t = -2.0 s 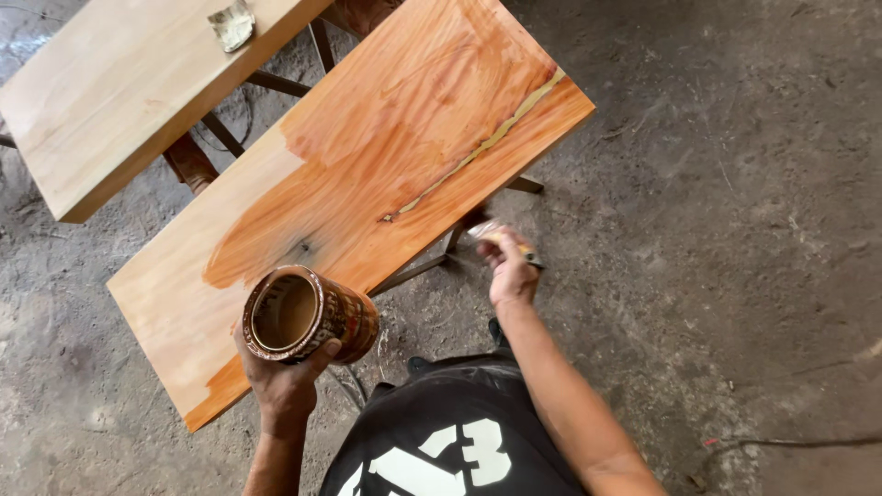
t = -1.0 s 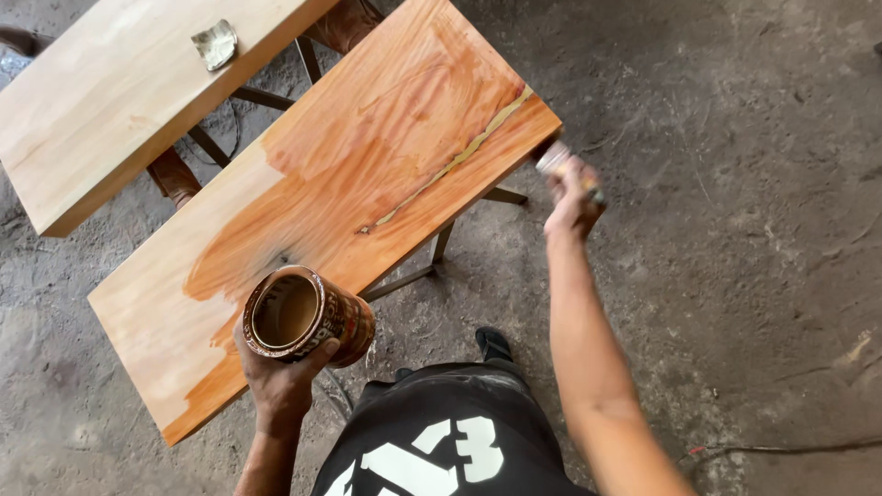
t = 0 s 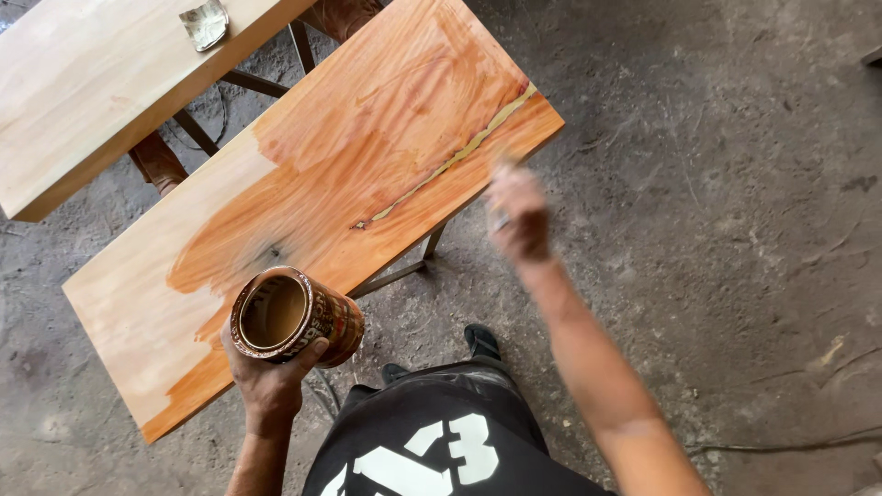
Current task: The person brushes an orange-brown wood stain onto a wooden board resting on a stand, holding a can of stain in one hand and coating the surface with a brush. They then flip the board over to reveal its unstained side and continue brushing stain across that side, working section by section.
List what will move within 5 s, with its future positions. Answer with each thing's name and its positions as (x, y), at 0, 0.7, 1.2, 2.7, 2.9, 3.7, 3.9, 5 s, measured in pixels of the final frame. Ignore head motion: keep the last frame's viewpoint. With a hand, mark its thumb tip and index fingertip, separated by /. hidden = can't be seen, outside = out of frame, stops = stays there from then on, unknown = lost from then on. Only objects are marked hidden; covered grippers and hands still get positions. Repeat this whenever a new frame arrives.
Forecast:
open can of wood stain: (295, 317) (267, 344) (220, 384) (80, 371) (59, 389) (45, 474) (50, 479) outside
paintbrush with yellow and black handle: (506, 190) (549, 189) (509, 121) (139, 314) (180, 235) (118, 267) (108, 276) (96, 322)
left hand: (322, 343)/(256, 300) (299, 361)/(223, 332) (263, 390)/(176, 381) (127, 368)/(26, 377) (110, 385)/(4, 400) (93, 458)/(7, 487) (97, 465)/(13, 492) (95, 491)/outside
right hand: (496, 180)/(494, 210) (550, 197)/(551, 190) (507, 130)/(499, 123) (132, 304)/(137, 299) (177, 228)/(176, 226) (103, 259)/(102, 258) (92, 268)/(98, 267) (102, 323)/(94, 325)

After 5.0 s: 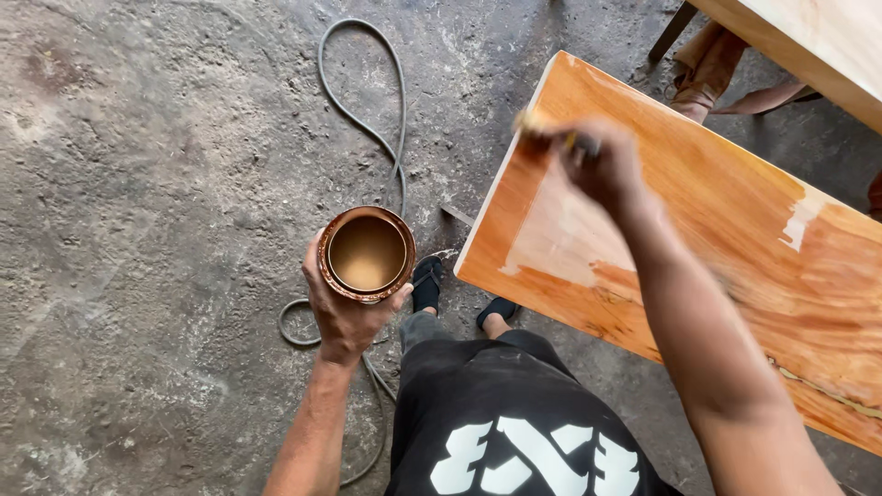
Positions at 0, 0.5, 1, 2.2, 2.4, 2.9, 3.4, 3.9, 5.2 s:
open can of wood stain: (367, 255) (379, 244) (393, 241) (403, 232) (409, 233) (419, 237) (469, 230) (483, 225) (423, 241)
paintbrush with yellow and black handle: (555, 136) (543, 145) (690, 278) (592, 151) (645, 160) (619, 79) (745, 180) (740, 226) (639, 272)
left hand: (412, 286)/(322, 235) (422, 280)/(338, 220) (428, 280)/(358, 211) (438, 273)/(373, 200) (444, 274)/(381, 202) (456, 276)/(387, 209) (496, 272)/(435, 195) (509, 269)/(452, 189) (455, 286)/(393, 208)
right hand: (555, 143)/(551, 136) (543, 153)/(544, 147) (689, 262)/(686, 259) (593, 140)/(591, 141) (645, 142)/(644, 148) (627, 66)/(623, 68) (765, 178)/(769, 176) (757, 229)/(756, 224) (645, 264)/(642, 266)

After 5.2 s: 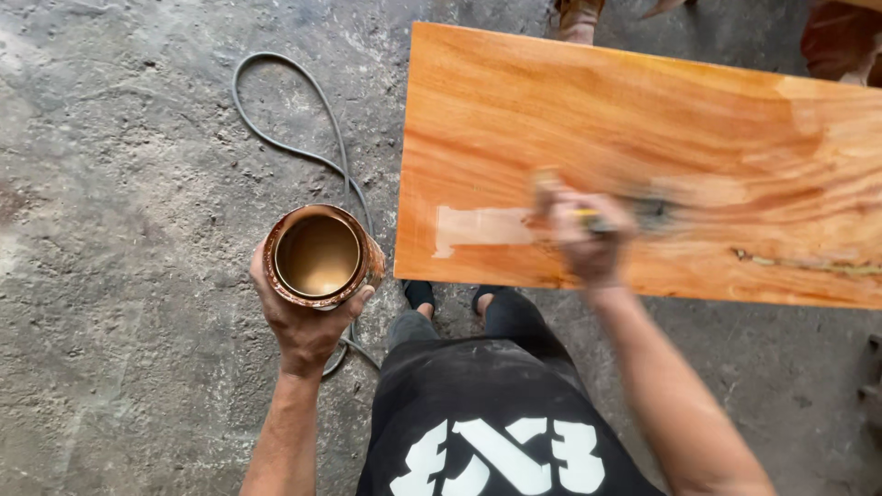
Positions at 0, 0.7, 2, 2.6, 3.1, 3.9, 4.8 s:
open can of wood stain: (322, 256) (289, 319) (140, 226) (112, 231) (110, 230) (119, 214) (133, 219)
paintbrush with yellow and black handle: (569, 209) (638, 229) (398, 256) (394, 237) (381, 248) (403, 285) (370, 310)
left hand: (374, 288)/(277, 236) (340, 343)/(229, 310) (183, 274)/(99, 185) (152, 281)/(77, 192) (153, 280)/(69, 192) (157, 265)/(87, 174) (170, 270)/(106, 177)
right hand: (572, 200)/(571, 202) (627, 222)/(624, 229) (396, 268)/(394, 260) (387, 253)/(394, 252) (388, 256)/(395, 258) (371, 301)/(377, 296) (355, 335)/(356, 320)

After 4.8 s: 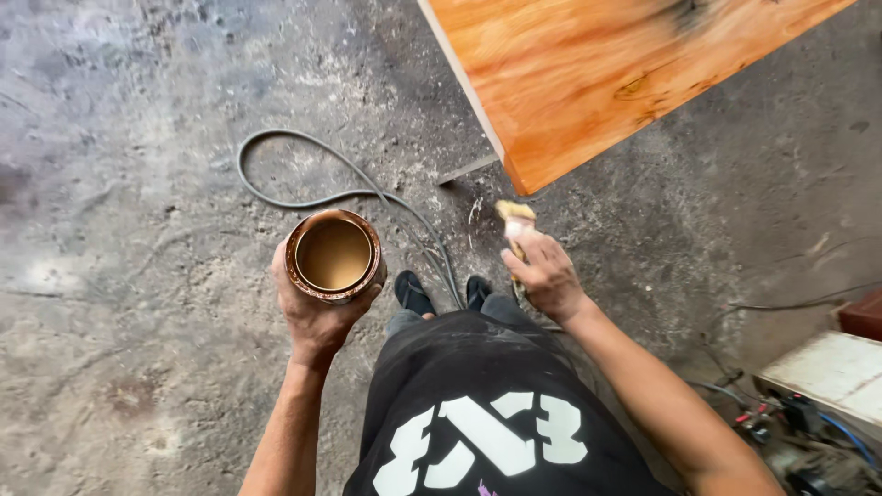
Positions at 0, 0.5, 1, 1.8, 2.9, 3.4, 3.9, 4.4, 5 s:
open can of wood stain: (335, 256) (376, 285) (371, 281) (277, 189) (287, 195) (285, 197) stops
paintbrush with yellow and black handle: (518, 234) (580, 206) (529, 190) (456, 137) (472, 107) (430, 56) (426, 35) (456, 63) (444, 57)
left hand: (378, 282)/(303, 233) (416, 314)/(337, 264) (427, 301)/(332, 268) (330, 215)/(230, 175) (336, 217)/(242, 178) (338, 218)/(238, 183) (338, 216)/(238, 182) (332, 218)/(233, 185) (329, 216)/(232, 178)
right hand: (519, 261)/(513, 250) (585, 210)/(584, 203) (526, 202)/(527, 193) (469, 148)/(474, 148) (448, 128)/(457, 123) (411, 73)/(423, 75) (408, 59)/(418, 56) (442, 99)/(451, 88) (421, 94)/(429, 86)

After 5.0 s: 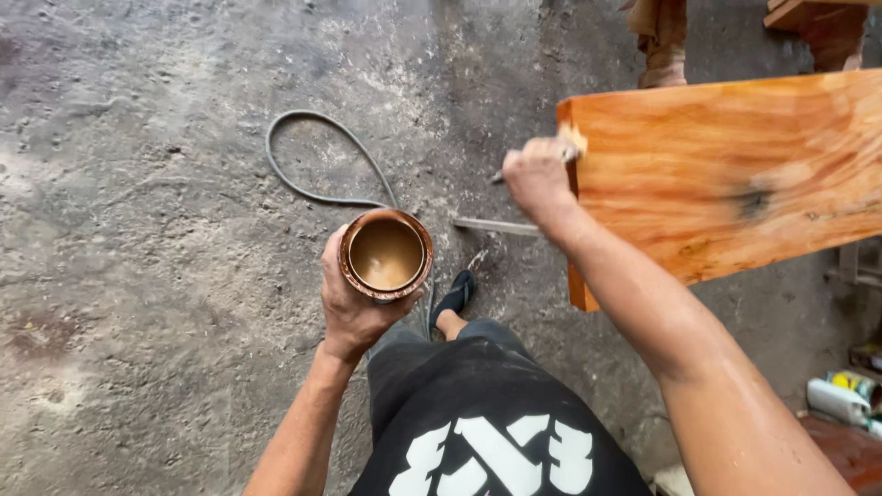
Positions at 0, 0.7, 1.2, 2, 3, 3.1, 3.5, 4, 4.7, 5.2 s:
open can of wood stain: (386, 255) (390, 253) (375, 251) (402, 242) (621, 297) (626, 303) (581, 339) (553, 360) (568, 361) (660, 322)
paintbrush with yellow and black handle: (549, 156) (549, 266) (534, 218) (620, 89) (750, 132) (664, 193) (788, 218) (805, 255) (841, 161) (817, 135)
left hand: (423, 291)/(348, 225) (428, 290)/(355, 223) (413, 290)/(339, 222) (432, 283)/(372, 209) (648, 324)/(594, 280) (656, 329)/(594, 288) (604, 358)/(555, 329) (578, 376)/(523, 351) (592, 371)/(540, 364) (683, 329)/(634, 331)
right hand: (513, 177)/(522, 172) (514, 254)/(517, 254) (511, 220)/(516, 221) (616, 76)/(623, 76) (743, 134)/(739, 134) (674, 193)/(672, 192) (770, 211)/(759, 213) (792, 248)/(784, 247) (826, 152)/(813, 157) (815, 131)/(810, 128)

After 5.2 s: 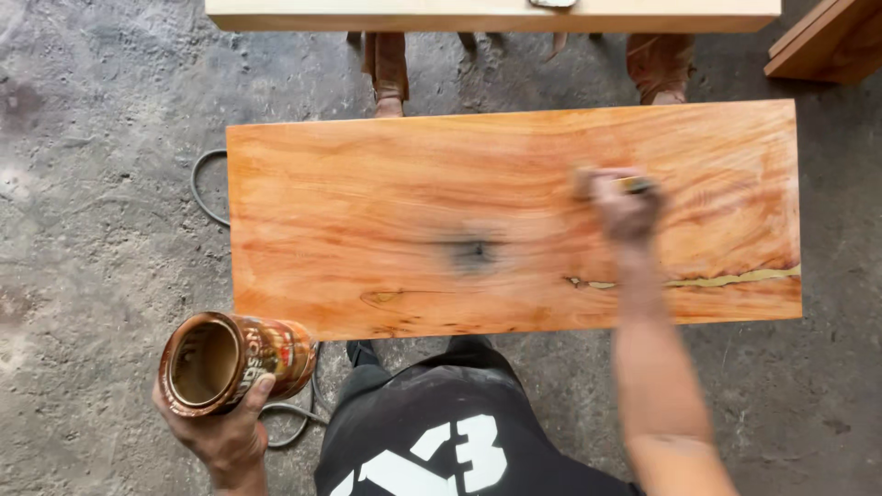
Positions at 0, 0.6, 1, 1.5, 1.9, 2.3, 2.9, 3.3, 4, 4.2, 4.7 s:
open can of wood stain: (236, 362) (302, 365) (304, 366) (358, 328) (403, 305) (383, 240) outside outside outside stops
paintbrush with yellow and black handle: (615, 183) (541, 116) (607, 185) (812, 275) (765, 338) (681, 362) (717, 292) (719, 243) outside stops
left hand: (271, 378)/(178, 362) (329, 385)/(231, 360) (323, 386)/(228, 369) (365, 356)/(287, 316) (406, 333)/(342, 271) (413, 275)/(351, 210) outside outside (423, 370)/(409, 363) (443, 365)/(450, 361) (368, 373)/(348, 362)
right hand: (610, 178)/(606, 175) (536, 110)/(532, 116) (594, 176)/(592, 179) (810, 276)/(801, 268) (753, 333)/(754, 326) (676, 357)/(687, 352) (714, 308)/(721, 291) (721, 260)/(731, 235) outside (575, 71)/(565, 44) outside

